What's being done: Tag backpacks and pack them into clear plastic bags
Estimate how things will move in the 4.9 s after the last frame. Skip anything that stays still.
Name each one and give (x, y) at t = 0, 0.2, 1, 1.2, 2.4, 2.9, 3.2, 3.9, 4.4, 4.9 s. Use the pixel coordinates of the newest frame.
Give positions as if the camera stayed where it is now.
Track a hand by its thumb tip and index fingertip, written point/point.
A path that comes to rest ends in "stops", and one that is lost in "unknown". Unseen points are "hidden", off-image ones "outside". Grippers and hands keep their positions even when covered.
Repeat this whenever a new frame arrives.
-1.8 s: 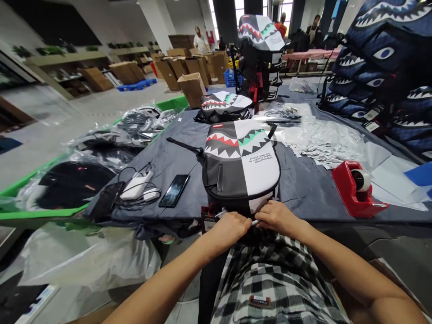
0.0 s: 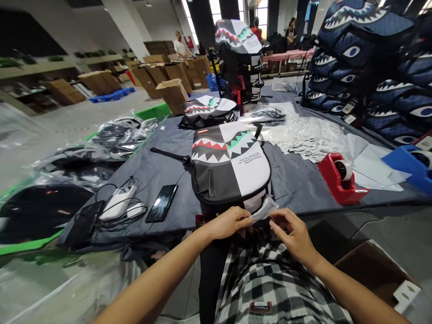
white tissue handle wrap: (263, 211) (264, 212) (268, 209) (269, 203) (265, 202) (271, 200) (271, 200) (268, 203) stops
left hand: (256, 220)/(250, 232) (259, 221)/(255, 232) (268, 216)/(268, 223) (268, 216)/(269, 220) (269, 210)/(265, 219) (262, 214)/(260, 222) (263, 214)/(262, 222) (273, 230)/(265, 217) (267, 213)/(263, 217) (265, 215)/(263, 219)
right hand: (269, 223)/(266, 215) (267, 215)/(268, 207) (270, 193)/(275, 191) (272, 188)/(274, 193) (269, 182)/(270, 186) (363, 189)/(361, 189) (354, 182)/(357, 188) (282, 215)/(281, 221) (267, 214)/(266, 221) (258, 213)/(259, 209)

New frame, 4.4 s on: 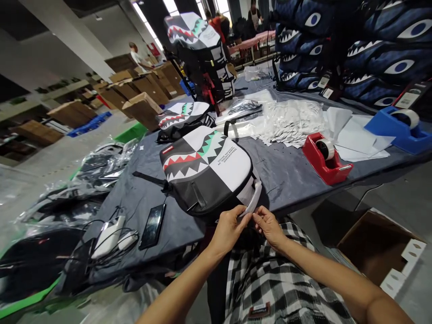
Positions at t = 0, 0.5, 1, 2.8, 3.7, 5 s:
black and white shark-mouth backpack: (207, 171) (209, 171) (208, 171) (227, 181) (213, 191) (185, 172)
left hand: (252, 213)/(251, 217) (250, 215)/(251, 219) (248, 214)/(244, 204) (197, 213)/(219, 199) (160, 165)/(152, 168) (108, 142)/(123, 154)
right hand: (253, 214)/(256, 219) (245, 214)/(248, 209) (251, 217)/(256, 223) (197, 225)/(198, 231) (186, 238)/(171, 220) (151, 173)/(153, 177)

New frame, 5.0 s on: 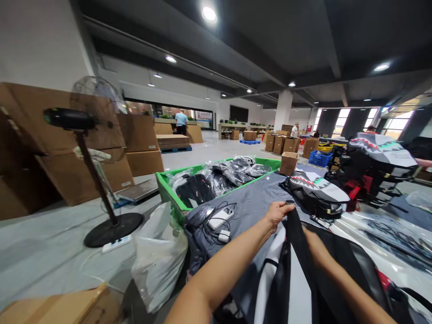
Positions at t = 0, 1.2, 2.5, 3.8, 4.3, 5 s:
black and white shark-mouth backpack: (324, 274) outside outside outside outside outside
left hand: (300, 204)/(292, 211) (401, 308)/(400, 316) outside (303, 253)/(302, 249) (343, 296)/(330, 265) (341, 286)/(329, 255)
right hand: (289, 235)/(284, 234) outside (335, 253)/(339, 241) (335, 277)/(335, 269) (335, 265)/(333, 257) unknown

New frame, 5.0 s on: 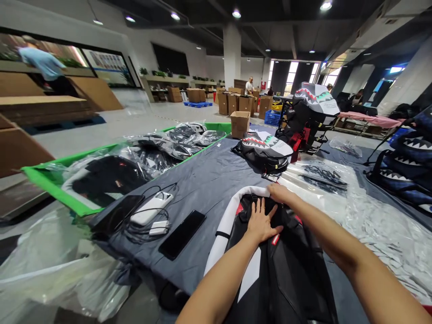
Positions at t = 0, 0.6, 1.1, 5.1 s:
black and white shark-mouth backpack: (270, 261) (271, 260) (264, 243) (240, 229)
left hand: (283, 227)/(276, 206) (276, 213)/(274, 196) (282, 272)/(271, 272) (257, 275)/(268, 259)

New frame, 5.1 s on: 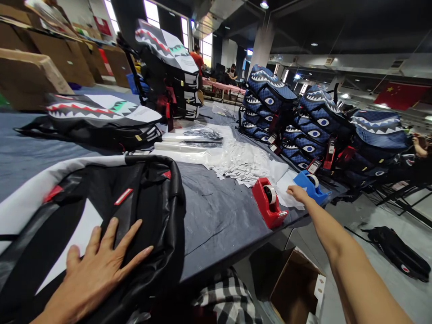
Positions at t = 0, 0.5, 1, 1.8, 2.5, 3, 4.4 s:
black and white shark-mouth backpack: (91, 234) (87, 235) (81, 236) stops
translucent white tissue sheet: (289, 191) (293, 185) (322, 242) (210, 310) (234, 285) (211, 282) outside
right hand: (286, 191)/(289, 192) (296, 174)/(296, 176) (290, 214)/(293, 219) (202, 280)/(213, 262) (196, 278)/(209, 276) (178, 274)/(190, 270) (117, 310)/(131, 308)

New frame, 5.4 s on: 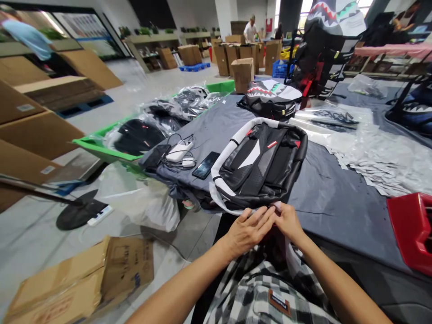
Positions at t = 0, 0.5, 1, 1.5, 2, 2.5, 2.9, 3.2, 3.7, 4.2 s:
translucent white tissue sheet: (289, 243) (285, 241) (283, 238) (282, 237) (282, 235) (279, 236) (277, 233) (277, 236) (276, 230) (278, 231)
left hand: (264, 225)/(272, 218) (253, 216)/(256, 209) (259, 211)/(260, 212) (238, 209)/(241, 203) (250, 224)/(258, 211) (251, 218)/(257, 208) (252, 210)/(252, 210) (251, 229)/(248, 216) (261, 214)/(266, 219) (264, 213)/(265, 212)
right hand: (269, 211)/(271, 217) (271, 211)/(274, 217) (270, 209)/(274, 216) (270, 208)/(274, 214) (269, 207)/(274, 214) (269, 208)/(274, 214) (267, 208)/(271, 213) (269, 209)/(272, 214) (271, 209)/(275, 213) (274, 202)/(275, 207)

